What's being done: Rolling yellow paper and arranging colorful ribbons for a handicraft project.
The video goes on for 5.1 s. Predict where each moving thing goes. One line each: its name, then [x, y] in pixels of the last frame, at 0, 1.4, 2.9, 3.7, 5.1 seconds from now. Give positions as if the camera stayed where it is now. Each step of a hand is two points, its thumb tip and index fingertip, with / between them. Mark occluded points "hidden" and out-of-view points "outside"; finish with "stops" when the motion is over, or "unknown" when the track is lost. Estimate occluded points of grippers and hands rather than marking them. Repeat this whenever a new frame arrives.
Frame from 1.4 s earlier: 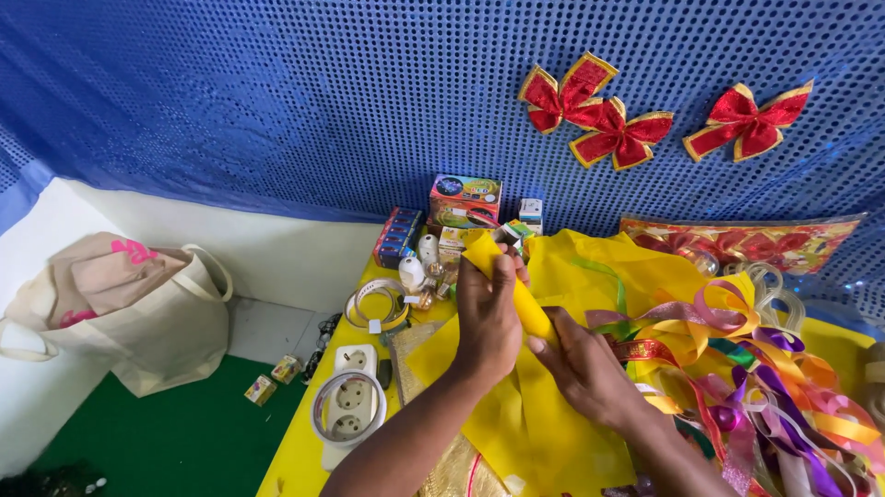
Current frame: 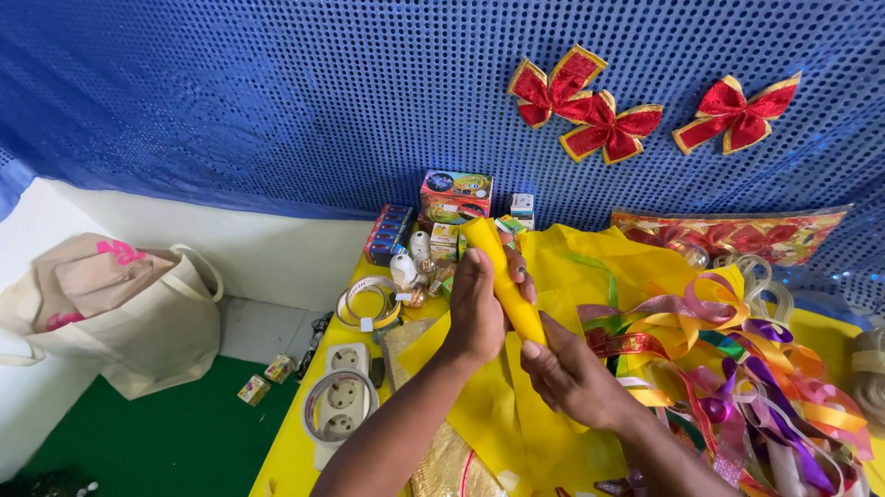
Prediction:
rolled yellow paper tube: [509, 287] [538, 291] [528, 256] [535, 283] [537, 275]
left hand: [472, 251]/[511, 244] [543, 270]/[525, 238] [538, 271]/[522, 246] [555, 280]/[530, 254] [517, 257]/[502, 253]
right hand: [522, 345]/[525, 357] [553, 361]/[535, 328] [554, 320]/[547, 285] [550, 337]/[532, 325] [549, 326]/[549, 320]

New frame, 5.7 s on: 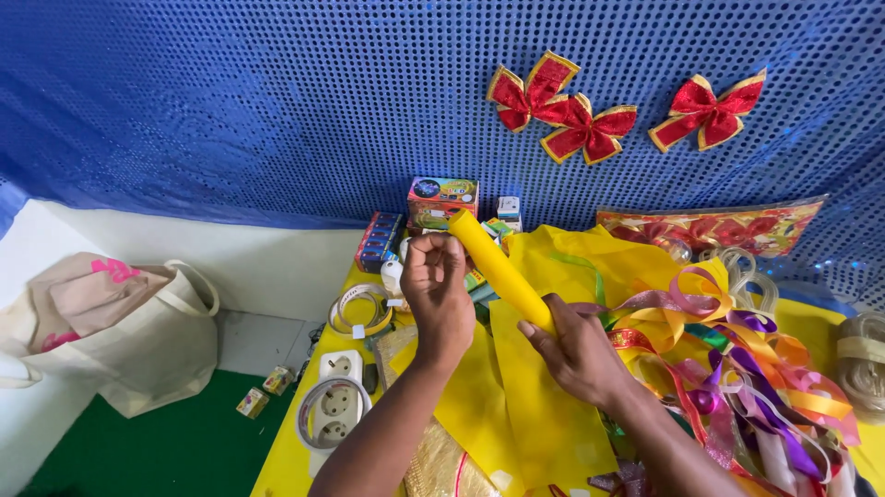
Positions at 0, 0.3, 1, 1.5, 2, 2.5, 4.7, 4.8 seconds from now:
rolled yellow paper tube: [509, 276] [517, 281] [523, 289] [532, 291] [478, 254] [550, 275] [512, 312] [519, 311]
left hand: [457, 245]/[453, 245] [516, 261]/[501, 237] [522, 265]/[511, 234] [532, 275]/[527, 249] [466, 244]/[453, 231] [503, 272]/[451, 231] outside outside/[705, 495]
right hand: [530, 326]/[532, 321] [530, 324]/[525, 349] [535, 339]/[523, 345] [541, 327]/[536, 347] [547, 324]/[529, 294] [586, 352]/[580, 329] [569, 389]/[565, 355] [576, 387]/[572, 355]

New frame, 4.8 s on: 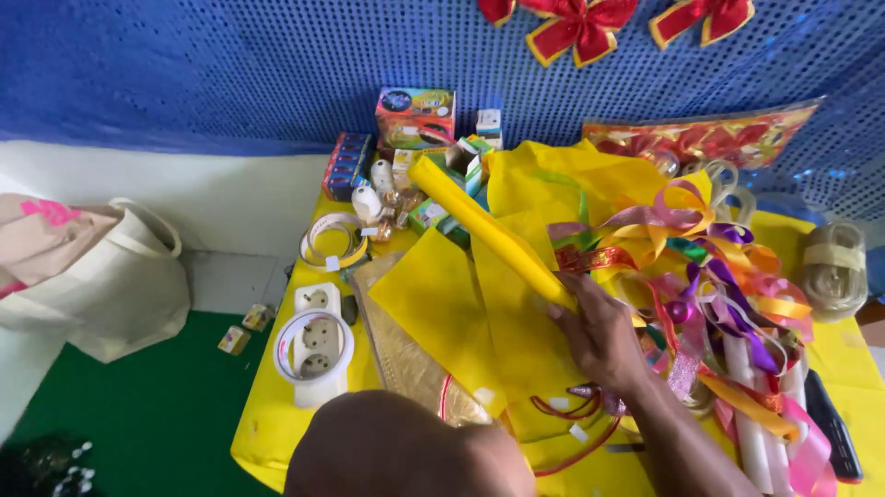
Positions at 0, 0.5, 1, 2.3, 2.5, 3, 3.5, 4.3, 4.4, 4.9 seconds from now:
rolled yellow paper tube: [495, 232] [489, 236] [466, 251] [441, 245] [453, 252] [471, 263] [473, 269] [442, 250] [438, 250] [435, 242]
yellow paper sheet with tape marks: [433, 304] [433, 304] [433, 304] [433, 304] [433, 304] [497, 312] [496, 307] [487, 278] [484, 279] [502, 280]
yellow paper sheet: [526, 324] [526, 324] [526, 324] [525, 304] [542, 288] [545, 266] [545, 267] [541, 288] [540, 291] [538, 304]
left hand: [665, 440]/[697, 409] [520, 289]/[517, 264] [485, 263]/[490, 249] [454, 237]/[459, 249] [469, 247]/[467, 255] [482, 262]/[487, 271] [508, 282]/[497, 282] [480, 266]/[470, 259] [478, 264]/[469, 252] [479, 263]/[469, 247]
right hand: [553, 305]/[550, 274] [554, 301]/[560, 270] [556, 298]/[554, 274] [556, 303]/[560, 276] [579, 287]/[583, 260] [590, 286]/[603, 257] [569, 300]/[568, 295] [513, 356]/[518, 314] [515, 345]/[518, 315] [568, 302]/[565, 292]

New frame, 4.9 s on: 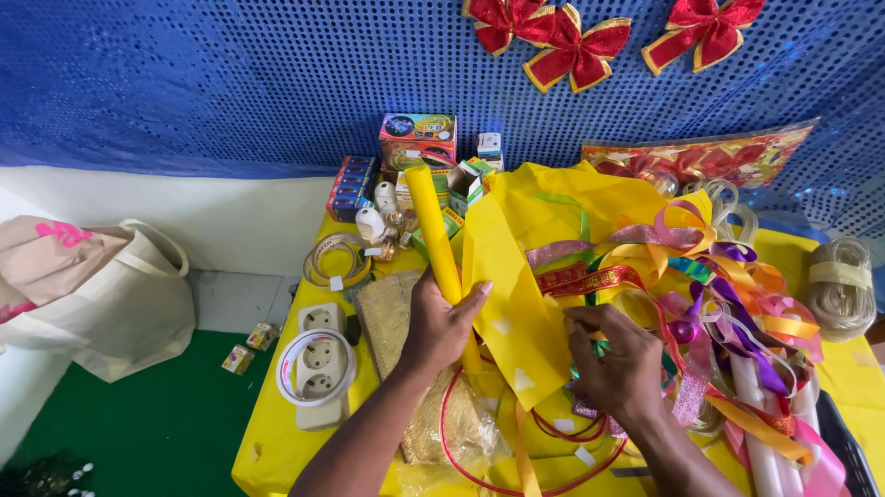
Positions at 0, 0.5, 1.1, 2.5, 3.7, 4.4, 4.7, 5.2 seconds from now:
rolled yellow paper tube: [442, 262] [389, 222] [464, 282] [468, 252] [500, 333] [497, 338] [497, 342] [502, 345]
yellow paper sheet with tape marks: [512, 301] [477, 281] [530, 306] [541, 357] stops
yellow paper sheet: [546, 324] [570, 296] [585, 285] hidden hidden hidden hidden hidden
left hand: [486, 284]/[476, 268] [461, 280]/[459, 242] [496, 290]/[488, 300] [452, 243]/[478, 239] [521, 341]/[522, 325] [515, 345]/[519, 333] [516, 350]/[518, 338] [508, 346]/[520, 327]
right hand: [575, 322]/[572, 312] [603, 311]/[592, 291] [564, 328]/[556, 322] [602, 370]/[593, 346] [576, 401]/[592, 381] [592, 401]/[594, 376] [579, 407]/[589, 378] [578, 410]/[584, 384]

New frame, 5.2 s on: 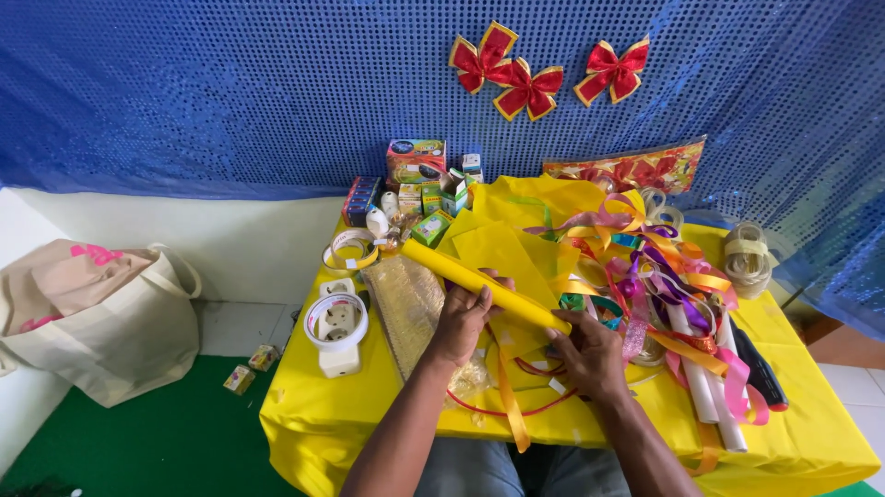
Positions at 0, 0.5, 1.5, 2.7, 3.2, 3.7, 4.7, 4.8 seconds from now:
rolled yellow paper tube: [485, 287] [483, 289] [490, 290] [478, 296] [499, 301] [494, 300] [486, 302] [487, 300]
left hand: [490, 286]/[498, 274] [493, 292]/[490, 285] [493, 290]/[492, 279] [471, 270]/[479, 273] [495, 290]/[501, 278] [480, 279]/[489, 280] stops
right hand: [545, 333]/[549, 313] [555, 330]/[551, 316] [562, 328]/[559, 309] [615, 330]/[607, 337] [594, 344]/[587, 330] [599, 314]/[600, 301] [630, 282]/[619, 278] [617, 280]/[606, 273]

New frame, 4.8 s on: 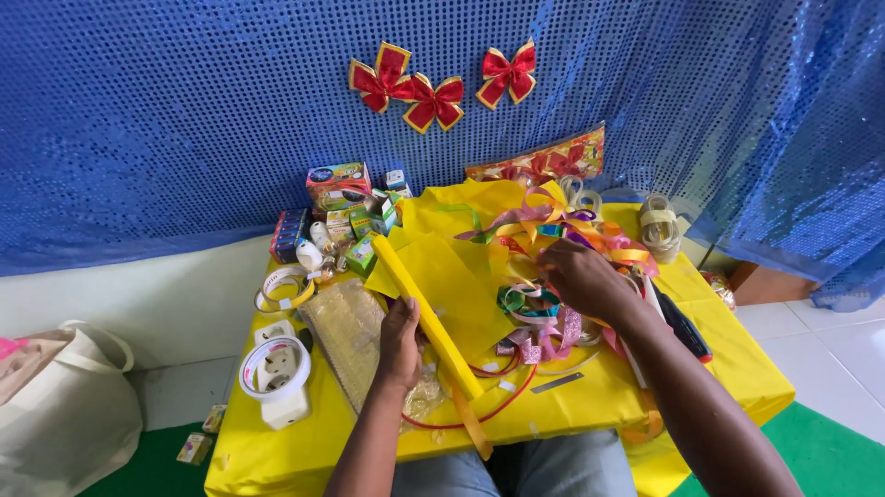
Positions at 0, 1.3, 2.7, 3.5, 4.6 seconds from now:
rolled yellow paper tube: [426, 316] [418, 316] [341, 237] [431, 264] [462, 287]
red ribbon with gold lettering: [545, 269] [492, 267] [470, 254] [484, 310] [529, 309]
tangle of colorful ribbons: [567, 269] [555, 284] stops
left hand: [411, 298]/[424, 292] [398, 296]/[419, 301] [317, 228]/[343, 224] [428, 253]/[436, 267] [469, 267]/[478, 273]
right hand: [544, 273]/[533, 268] [509, 233]/[493, 209] [531, 268]/[525, 265] [535, 256]/[525, 246] [549, 254]/[548, 253]

